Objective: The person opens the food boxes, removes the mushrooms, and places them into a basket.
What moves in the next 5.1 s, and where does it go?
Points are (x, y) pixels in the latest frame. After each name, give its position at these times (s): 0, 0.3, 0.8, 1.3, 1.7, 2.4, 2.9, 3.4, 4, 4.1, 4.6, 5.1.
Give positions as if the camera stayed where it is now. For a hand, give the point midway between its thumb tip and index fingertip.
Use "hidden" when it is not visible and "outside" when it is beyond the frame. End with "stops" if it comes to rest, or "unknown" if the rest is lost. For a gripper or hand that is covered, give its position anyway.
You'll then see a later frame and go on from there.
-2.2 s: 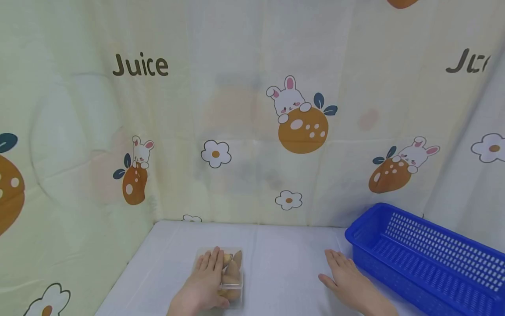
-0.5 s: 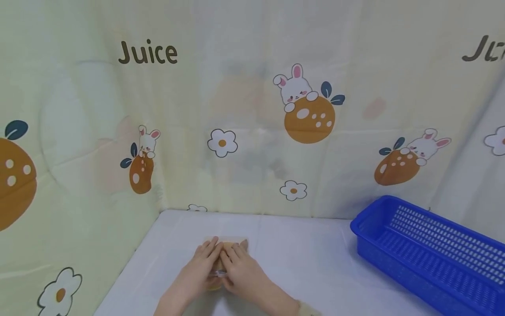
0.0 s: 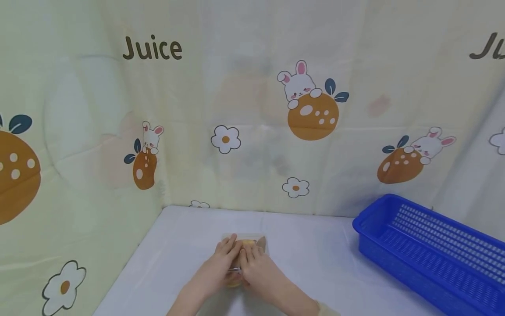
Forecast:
clear plastic food box with hinged lid: (243, 260) (247, 259) (248, 257) (245, 254) (247, 254) (246, 250) stops
left hand: (251, 254) (253, 255) (246, 239) (235, 239) (241, 239) (246, 243) (244, 242) (244, 242) (244, 241) (244, 241) (243, 242) (240, 238)
right hand: (250, 260) (252, 258) (254, 248) (260, 213) (259, 224) (257, 236) (259, 241) (256, 239) (255, 238) (255, 238) (253, 235) (257, 228)

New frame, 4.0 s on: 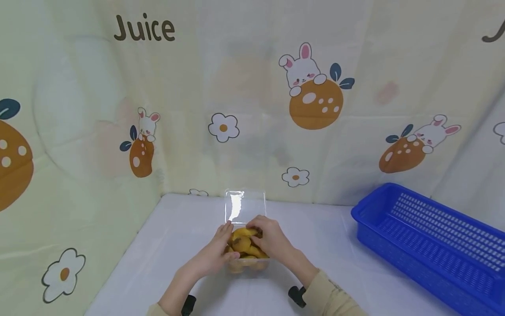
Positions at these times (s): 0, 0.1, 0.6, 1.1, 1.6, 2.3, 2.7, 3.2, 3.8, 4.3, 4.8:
yellow-brown mushroom: (244, 233) (244, 232) (242, 231) (242, 226) (255, 214) (383, 200) (399, 211) (381, 217) hidden hidden hidden
right hand: (256, 230) (256, 230) (254, 228) (258, 221) (276, 210) (399, 202) (418, 211) (402, 215) (400, 214) (346, 204) (275, 232)

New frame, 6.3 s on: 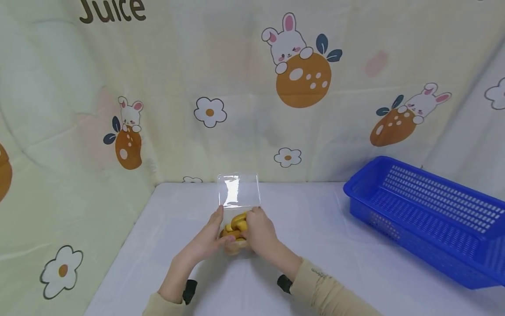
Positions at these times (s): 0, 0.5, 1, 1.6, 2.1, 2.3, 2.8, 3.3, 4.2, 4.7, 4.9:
yellow-brown mushroom: (242, 226) (241, 225) (243, 213) (340, 176) (362, 180) (365, 185) (389, 200) (426, 222) stops
right hand: (253, 227) (251, 226) (253, 214) (345, 180) (368, 183) (373, 187) (375, 183) (347, 178) (259, 215) (252, 222) (252, 221)

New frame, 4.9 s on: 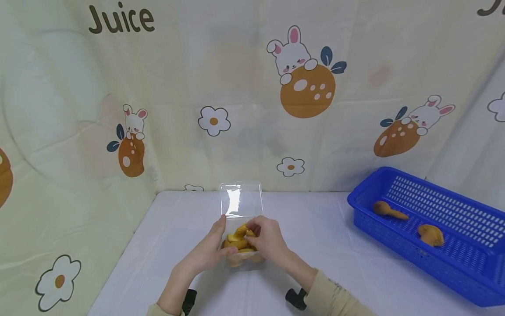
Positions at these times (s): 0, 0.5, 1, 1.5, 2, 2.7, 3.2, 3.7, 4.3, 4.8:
yellow-brown mushroom: (252, 235) (256, 230) (274, 215) (337, 194) (369, 196) (384, 212) (397, 225) stops
right hand: (255, 230) (263, 216) (287, 197) (352, 179) (385, 182) (379, 183) (334, 189) (260, 221) (242, 238) (238, 243)

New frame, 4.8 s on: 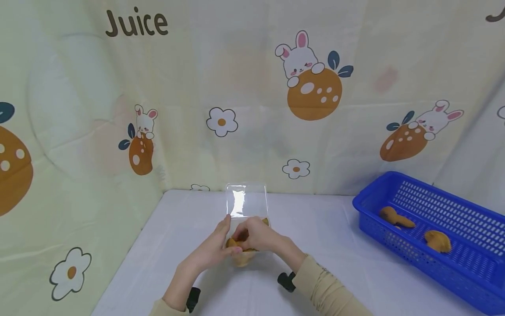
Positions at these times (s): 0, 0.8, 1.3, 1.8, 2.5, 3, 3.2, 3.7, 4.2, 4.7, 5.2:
yellow-brown mushroom: (238, 243) (257, 218) (353, 188) (370, 201) (376, 209) (381, 216) stops
yellow-brown mushroom: (263, 236) (263, 236) (263, 236) (263, 236) (263, 236) (263, 236) (263, 236) (262, 236) (261, 237) (259, 230) (277, 210)
right hand: (243, 242) (268, 211) (361, 184) (379, 194) (373, 189) (303, 204) (280, 217) (269, 219) (265, 231) (271, 221) (295, 201)

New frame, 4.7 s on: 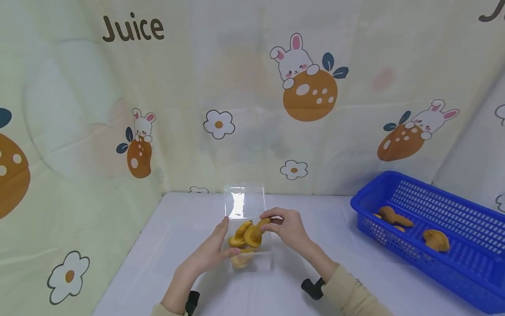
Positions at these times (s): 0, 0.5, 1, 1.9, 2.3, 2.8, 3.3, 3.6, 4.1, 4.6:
yellow-brown mushroom: (256, 232) (273, 212) (379, 198) hidden hidden hidden hidden hidden hidden hidden
yellow-brown mushroom: (240, 233) (240, 233) (240, 233) (240, 233) (240, 233) (240, 233) (247, 238) (245, 238) (244, 237) (254, 217)
right hand: (268, 222) (292, 202) (395, 191) (396, 195) (337, 199) (267, 222) (257, 230) (259, 230) (259, 233) (270, 214)

